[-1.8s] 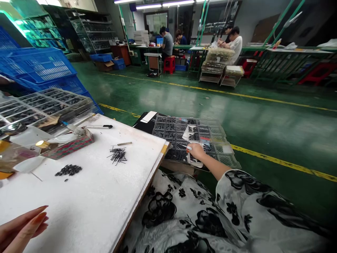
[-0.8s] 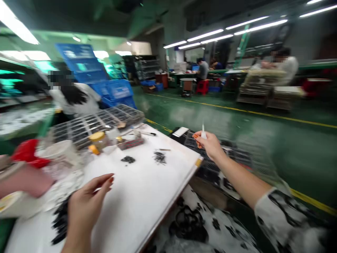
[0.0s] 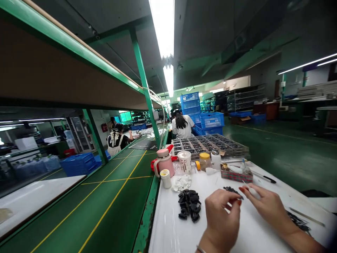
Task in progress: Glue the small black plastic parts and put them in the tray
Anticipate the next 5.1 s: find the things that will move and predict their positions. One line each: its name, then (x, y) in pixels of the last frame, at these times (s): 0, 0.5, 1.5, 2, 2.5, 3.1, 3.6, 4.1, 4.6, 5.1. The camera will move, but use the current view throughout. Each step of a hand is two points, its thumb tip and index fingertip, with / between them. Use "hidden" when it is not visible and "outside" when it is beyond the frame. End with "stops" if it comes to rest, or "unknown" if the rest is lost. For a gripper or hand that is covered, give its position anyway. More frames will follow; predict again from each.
small white glue bottle: (254, 193) (249, 194) (267, 191) (277, 196) (288, 202) (299, 215) (295, 214) (274, 205) (274, 192) (239, 185)
left hand: (237, 203)/(244, 198) (247, 214)/(257, 213) (246, 223)/(254, 216) (219, 193)/(223, 195) (187, 175)/(185, 173) (198, 197)/(198, 195) (197, 196)/(195, 193) (199, 187)/(199, 187) (201, 193)/(202, 192) (205, 186)/(201, 181)
right hand: (241, 190)/(243, 189) (240, 191)/(241, 192) (254, 186)/(255, 192) unknown

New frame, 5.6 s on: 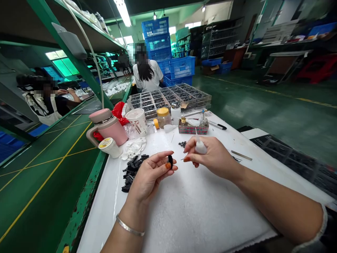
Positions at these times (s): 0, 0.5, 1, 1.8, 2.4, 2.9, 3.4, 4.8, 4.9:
small white glue bottle: (201, 147) (199, 160) (197, 166) (186, 178) (194, 153) (199, 144) (199, 144) (203, 139) (204, 135)
thin black pin: (182, 160) (177, 165) hidden hidden hidden hidden hidden hidden hidden
left hand: (172, 163)/(172, 152) (174, 166)/(173, 155) (177, 169)/(176, 157) (176, 169)/(170, 158) (176, 166)/(167, 161) (174, 164)/(171, 153) (175, 167)/(170, 148) stops
right hand: (186, 156)/(187, 154) (184, 164)/(180, 163) (187, 168)/(180, 162) (187, 172)/(176, 171) (183, 159)/(183, 152) (192, 147)/(195, 139) (192, 148)/(193, 145) (199, 140)/(197, 139) (202, 134)/(198, 135)

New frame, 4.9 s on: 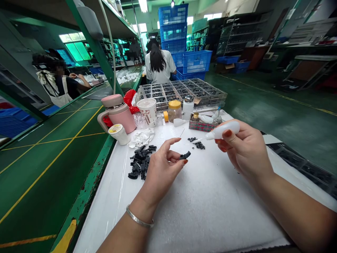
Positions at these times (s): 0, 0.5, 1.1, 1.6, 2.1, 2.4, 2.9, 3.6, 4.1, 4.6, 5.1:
small white glue bottle: (225, 130) (201, 149) (215, 137) (229, 126) (229, 129) (224, 133) (219, 141) (213, 144) stops
curved black plastic part: (185, 155) (187, 154) (200, 139) (213, 126) (214, 128) (208, 133) (202, 142) (197, 146) stops
tiny black plastic piece: hidden hidden hidden hidden hidden hidden (187, 145) (191, 148) (192, 148) (193, 148) hidden
left hand: (185, 160)/(181, 140) (191, 161)/(178, 136) (187, 152)/(173, 136) (199, 149)/(197, 147) (192, 147)/(195, 148) (192, 139)/(186, 142) (190, 144)/(186, 144) (192, 146)/(189, 146) (193, 147)/(189, 146) stops
right hand: (223, 129)/(217, 130) (191, 160)/(189, 157) (200, 141)/(202, 147) (212, 128)/(215, 132) (213, 128)/(213, 135) (209, 135)/(212, 143) (203, 144)/(206, 151) (200, 150)/(203, 156) (200, 151)/(202, 155) (201, 150)/(202, 155) (198, 148)/(199, 153)

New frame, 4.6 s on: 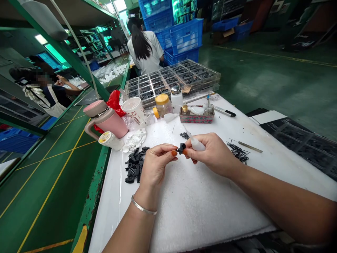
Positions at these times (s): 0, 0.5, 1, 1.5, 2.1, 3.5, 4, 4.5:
small white glue bottle: (196, 144) (196, 143) (195, 151) (194, 144) (194, 142) outside (321, 196) outside
right hand: (186, 152)/(187, 157) (181, 153)/(185, 155) (186, 151)/(185, 155) (184, 148)/(184, 153) (178, 150)/(181, 151) outside (319, 195)/(323, 195) outside

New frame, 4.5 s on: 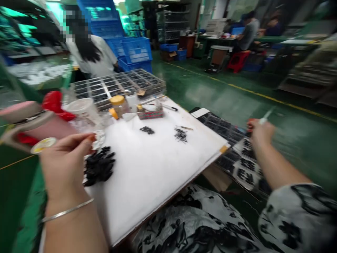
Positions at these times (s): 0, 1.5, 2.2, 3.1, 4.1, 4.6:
small white glue bottle: (263, 121) (178, 137) (136, 121) (143, 130) (144, 133) (144, 133)
curved black plastic part: hidden (107, 141) (113, 141) (128, 138) stops
left hand: (93, 140)/(91, 136) (105, 137)/(108, 133) (112, 136)/(111, 134) (128, 138)/(129, 135) stops
right hand: (250, 119)/(248, 119) (178, 138)/(176, 140) (123, 125)/(131, 127) (131, 133)/(131, 131) (133, 134)/(132, 131) (133, 134)/(132, 133)

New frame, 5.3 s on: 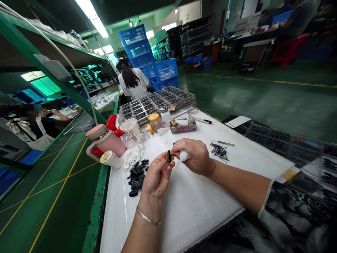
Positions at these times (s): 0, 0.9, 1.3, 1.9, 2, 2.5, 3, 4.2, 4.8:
small white glue bottle: (184, 156) (183, 162) (181, 162) (181, 150) (181, 149) (186, 137) stops
curved black plastic part: (169, 157) (169, 156) (167, 156) (167, 156) (168, 157) (166, 155) (161, 155) stops
left hand: (169, 156)/(170, 153) (168, 156)/(170, 154) (167, 155)/(168, 153) (169, 157)/(168, 153) (169, 157)/(168, 153) (167, 154)/(165, 154) (164, 155)/(158, 147) (166, 157)/(158, 144) (166, 157)/(158, 144)
right hand: (175, 155)/(173, 155) (173, 161)/(171, 159) (173, 160)/(172, 159) (171, 155)/(172, 153) (170, 156)/(172, 154) (182, 131)/(176, 130) (180, 140)/(186, 136) (179, 141)/(183, 138) unknown

